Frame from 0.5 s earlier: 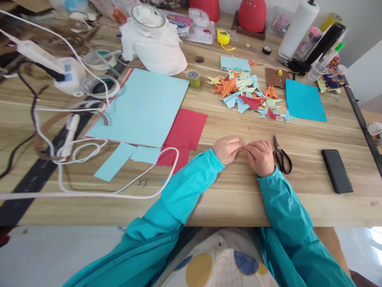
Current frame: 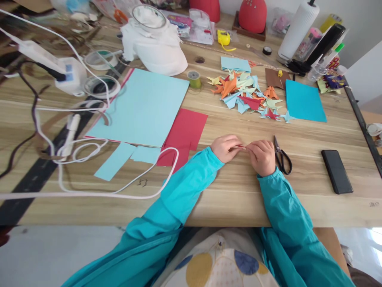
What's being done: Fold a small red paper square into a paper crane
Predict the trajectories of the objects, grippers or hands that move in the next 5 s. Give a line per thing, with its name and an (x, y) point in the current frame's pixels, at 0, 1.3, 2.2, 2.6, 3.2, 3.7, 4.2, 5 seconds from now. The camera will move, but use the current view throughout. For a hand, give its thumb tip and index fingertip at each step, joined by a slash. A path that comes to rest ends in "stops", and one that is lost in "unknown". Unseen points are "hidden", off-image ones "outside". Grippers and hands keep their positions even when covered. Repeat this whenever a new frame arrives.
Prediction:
right hand: (248, 149)/(245, 149) (249, 147)/(247, 148) (247, 149)/(247, 147) (246, 150)/(246, 151) (245, 150)/(244, 152) (248, 148)/(249, 139) (246, 148)/(247, 146) (244, 151)/(246, 149)

